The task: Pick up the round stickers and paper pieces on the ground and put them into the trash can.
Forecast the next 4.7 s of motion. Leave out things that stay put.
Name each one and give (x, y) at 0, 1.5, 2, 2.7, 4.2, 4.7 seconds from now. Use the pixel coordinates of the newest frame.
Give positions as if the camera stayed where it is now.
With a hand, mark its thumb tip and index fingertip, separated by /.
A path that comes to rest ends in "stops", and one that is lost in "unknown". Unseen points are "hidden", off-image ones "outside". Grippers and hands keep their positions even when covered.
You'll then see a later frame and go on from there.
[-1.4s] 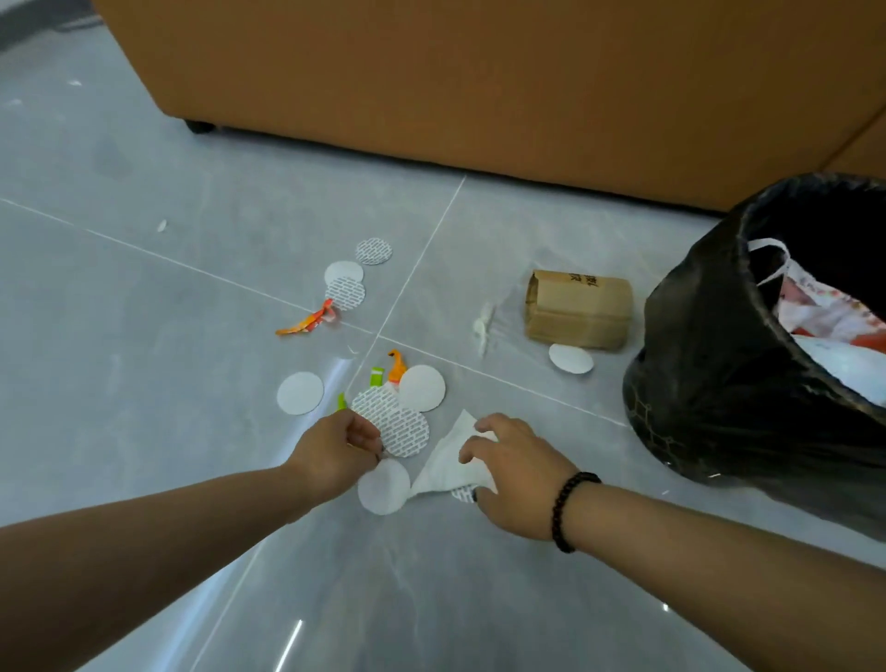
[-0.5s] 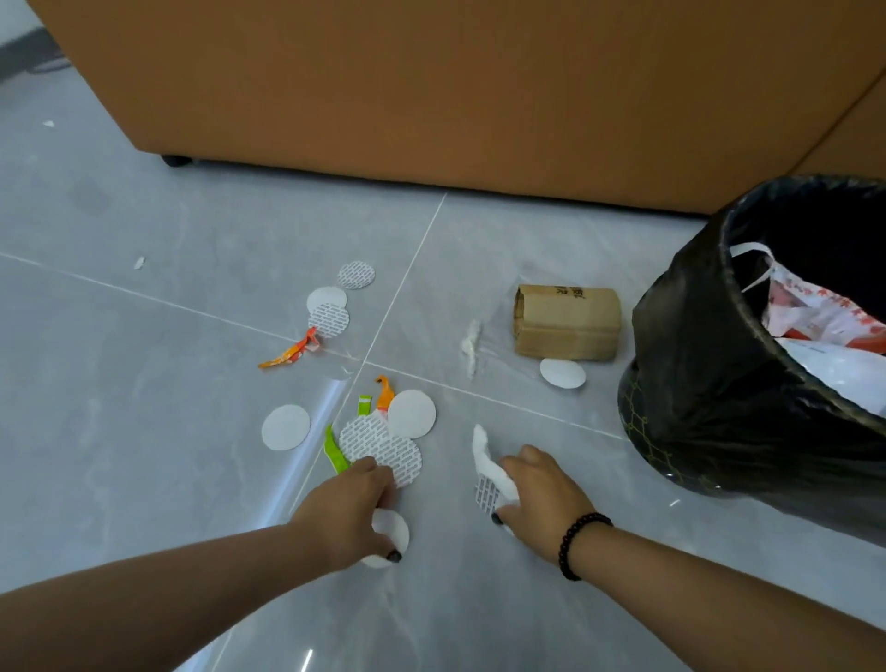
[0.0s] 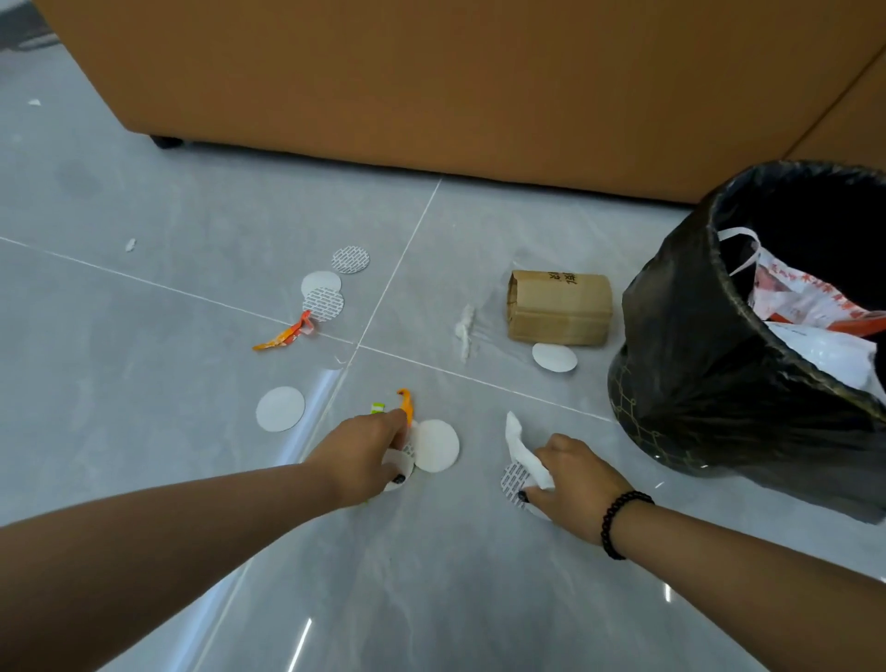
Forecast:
white tissue with a round sticker: (522, 463) (575, 329) (723, 217) outside (799, 339) (799, 339)
bunch of round stickers: (415, 450) (481, 393) (587, 325) (762, 288) (750, 326) (668, 318)
green strip and orange wrapper scraps: (388, 407) (407, 466) stops
left hand: (399, 467)/(393, 443) (485, 379)/(476, 384) (610, 337)/(568, 327) (819, 265)/(773, 270) (772, 281)/(759, 279) (707, 280)/(705, 276)
right hand: (519, 479)/(528, 471) (528, 363)/(540, 335) (687, 256)/(707, 200) outside outside outside

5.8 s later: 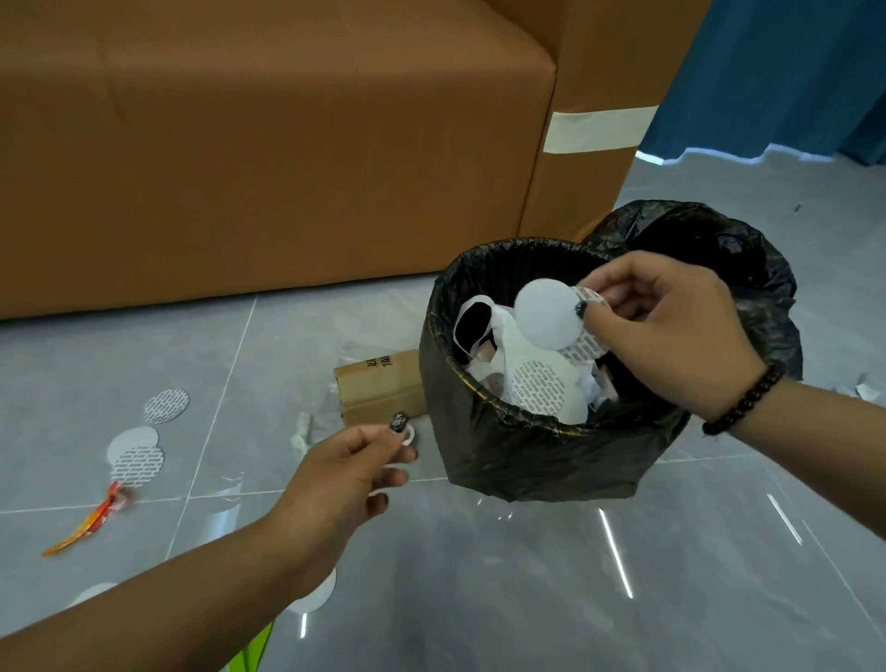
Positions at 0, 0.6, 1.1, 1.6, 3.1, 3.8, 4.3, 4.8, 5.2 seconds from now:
green strip and orange wrapper scraps: (252, 651) (252, 651) (252, 651) (236, 614) (237, 603) (281, 483) (303, 528) (313, 561) (318, 526)
plain white round sticker: (94, 593) (94, 593) (94, 593) (97, 613) (100, 608) (102, 610) (104, 603) (107, 628) (176, 596)
small twisted tissue scrap: (300, 434) (300, 434) (300, 434) (300, 434) (300, 434) (300, 434) (299, 478) (291, 506) (288, 469)
left hand: (398, 433)/(412, 439) (210, 579)/(215, 570) (128, 618)/(129, 618) (84, 619)/(72, 603) (126, 599)/(82, 579) (125, 596)/(82, 586) (139, 594)/(84, 581) (137, 617)/(74, 630) (184, 585)/(152, 602)
right hand: (585, 303)/(578, 296) (394, 477)/(385, 480) (288, 572)/(276, 524) (280, 597)/(280, 566) (256, 591)/(260, 582) (300, 481)/(296, 472) (318, 506)/(310, 511) (319, 528)/(307, 537) (314, 505)/(301, 511)

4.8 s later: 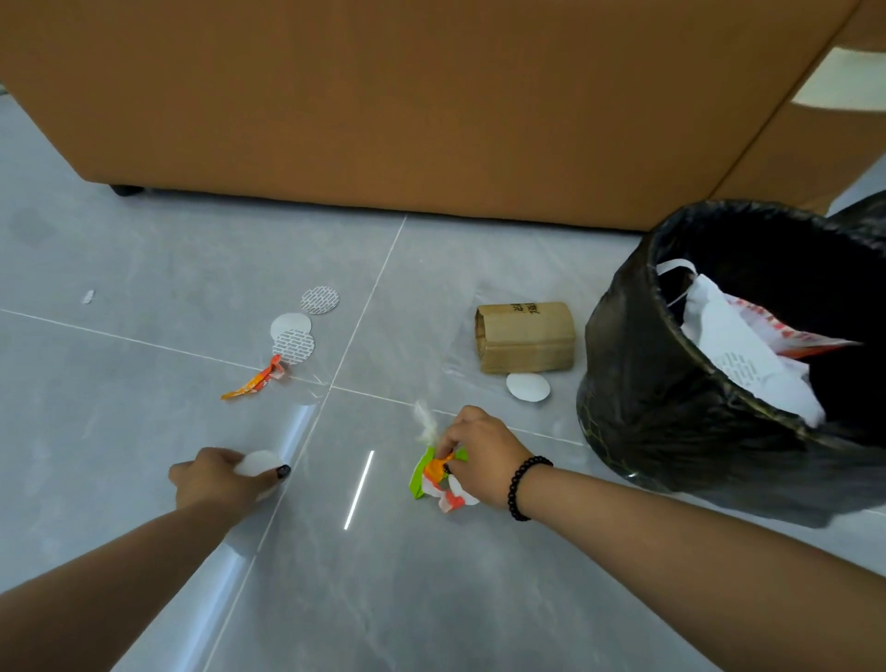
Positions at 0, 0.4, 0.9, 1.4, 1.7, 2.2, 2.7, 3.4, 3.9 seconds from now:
green strip and orange wrapper scraps: (436, 477) (462, 449) (751, 312) (703, 346) stops
plain white round sticker: (259, 471) (318, 465) (545, 330) (691, 343) (756, 334) (791, 408) stops
small twisted tissue scrap: (425, 421) (444, 388) (760, 228) (718, 287) (699, 313) (699, 313) hidden hidden hidden
round sticker with printed back: (527, 387) (527, 387) (527, 387) (527, 387) (527, 387) (527, 387) (526, 383) (524, 378) (507, 434)
left hand: (287, 472)/(239, 465) (333, 459)/(306, 464) (559, 315)/(549, 313) (710, 337)/(716, 337) (613, 354)/(623, 359) (470, 377)/(475, 385) (292, 368)/(278, 364) (291, 362)/(286, 371) (311, 339)/(278, 322)
right hand: (453, 450)/(439, 454) (474, 428)/(458, 430) (781, 298)/(787, 292) (789, 341)/(778, 308) (835, 311)/(826, 299) (568, 389)/(545, 374) (505, 395)/(501, 370) (519, 375)/(512, 361) (486, 428)/(492, 421)

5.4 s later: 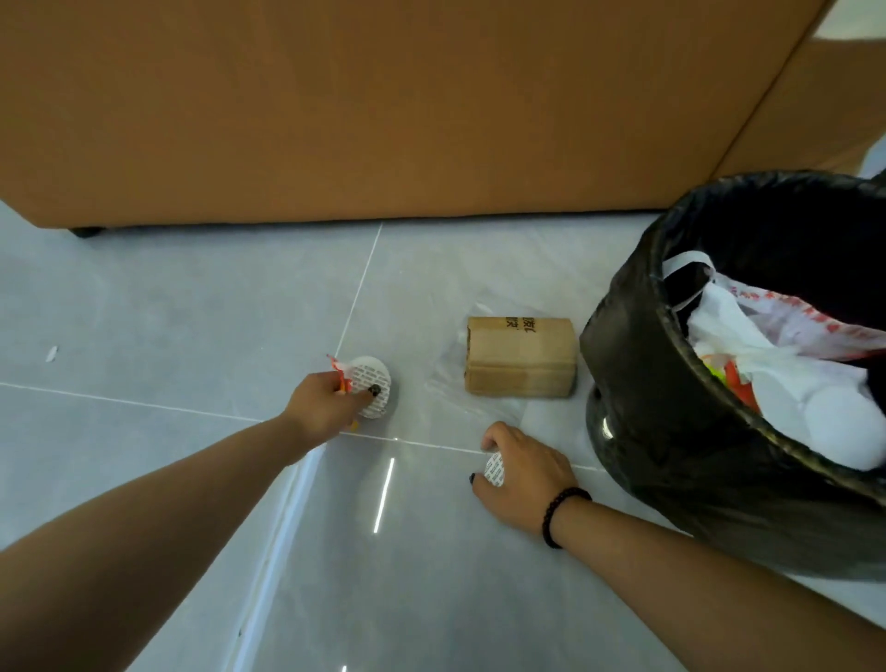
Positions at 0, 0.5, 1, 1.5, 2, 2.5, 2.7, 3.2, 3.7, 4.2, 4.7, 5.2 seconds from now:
orange wrapper with round stickers: (361, 384) (738, 152) (774, 376) stops
round sticker with printed back: (494, 470) (698, 414) (836, 388) stops
clear plastic bag: (450, 374) (450, 374) (450, 374) (450, 374) (498, 403) (520, 409) (518, 411) (510, 405) (487, 382) (444, 329) (628, 385) (762, 459)
left hand: (374, 391)/(369, 394) (765, 164)/(736, 188) (624, 171)/(590, 153) (471, 394)/(436, 362) (479, 407)/(457, 410) (491, 397)/(498, 401) (496, 397)/(488, 393) (511, 389)/(492, 408) (493, 387)/(473, 404) (408, 293)/(400, 287) (687, 322)/(676, 343) (708, 376)/(665, 365)
right hand: (469, 470)/(484, 450) (696, 448)/(688, 422) (879, 288)/outside (641, 544)/(625, 535) (634, 549)/(607, 528) (669, 606)/(629, 573) (684, 628)/(642, 590) (741, 628)/(672, 544) (699, 590)/(650, 507) (650, 556)/(614, 470) (617, 448)/(620, 398) (856, 489)/(753, 435)

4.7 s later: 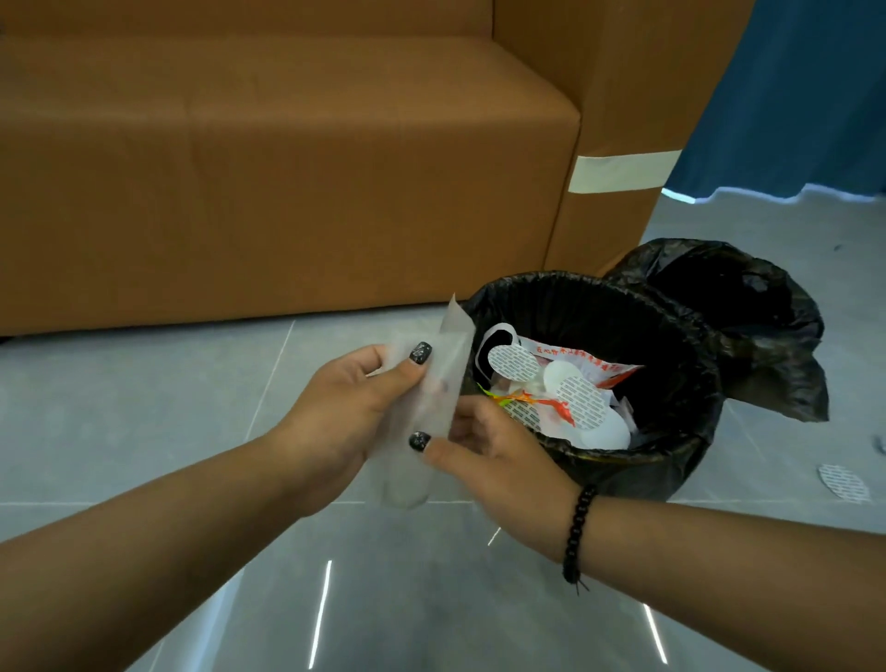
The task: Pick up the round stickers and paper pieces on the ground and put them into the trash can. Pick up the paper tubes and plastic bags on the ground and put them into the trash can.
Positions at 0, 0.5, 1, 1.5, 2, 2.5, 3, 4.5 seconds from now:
clear plastic bag: (422, 402) (484, 432) (490, 412) (467, 412) (491, 414) (517, 410) (585, 354) (596, 406)
brown cardboard tube: (414, 407) (414, 407) (414, 407) (414, 407) (414, 407) (414, 407) (414, 407) (439, 390)
trash can with black liner: (588, 385) (588, 385) (588, 385) (588, 385) (588, 385) (588, 385) (576, 407) (625, 448)
left hand: (428, 356)/(440, 372) (437, 383)/(451, 389) (444, 377)/(457, 386) (431, 401)/(448, 371) (429, 373)/(455, 392) (475, 408)/(470, 384) (522, 444)/(517, 430) (433, 407)/(446, 402)
right hand: (412, 439)/(422, 412) (485, 423)/(473, 416) (510, 370)/(514, 364) (494, 419)/(477, 380) (545, 415)/(515, 385) (564, 420)/(544, 397) (625, 367)/(612, 353) (580, 363)/(564, 364)

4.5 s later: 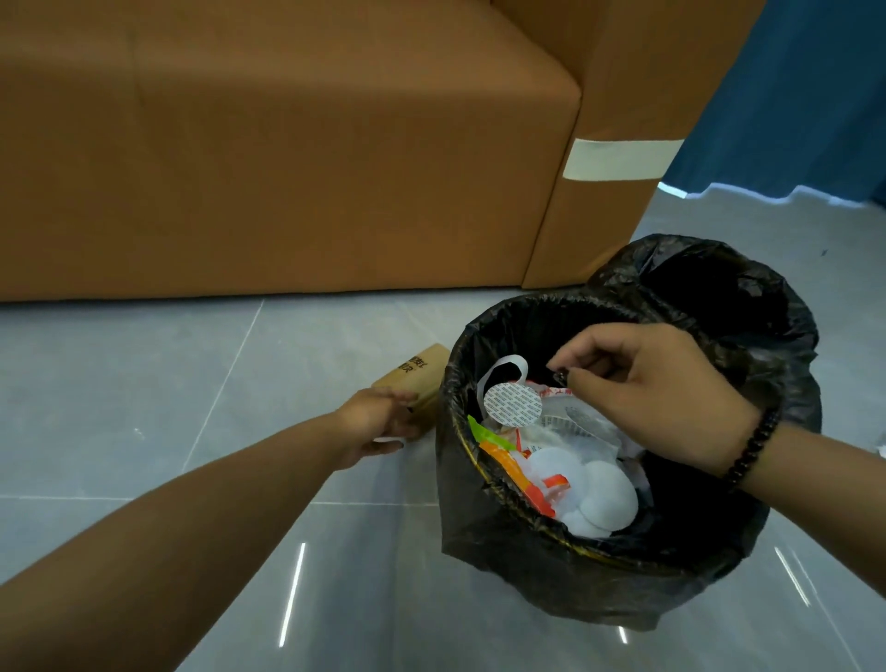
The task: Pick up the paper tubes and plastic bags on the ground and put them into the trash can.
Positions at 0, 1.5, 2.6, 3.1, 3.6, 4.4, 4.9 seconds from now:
brown cardboard tube: (414, 384) (475, 461) (408, 532) (442, 533) (453, 502) (446, 475) (451, 466)
left hand: (405, 404)/(421, 398) (492, 591)/(472, 382) (342, 394)/(392, 377) (422, 405)/(408, 405) (458, 446)/(467, 411) (439, 421)/(463, 386) (448, 448)/(435, 377)
right hand: (567, 370)/(549, 371) (561, 339)/(566, 319) (463, 439)/(448, 353) (473, 404)/(459, 400) (501, 423)/(480, 412) (498, 422)/(465, 382) (501, 405)/(478, 355)

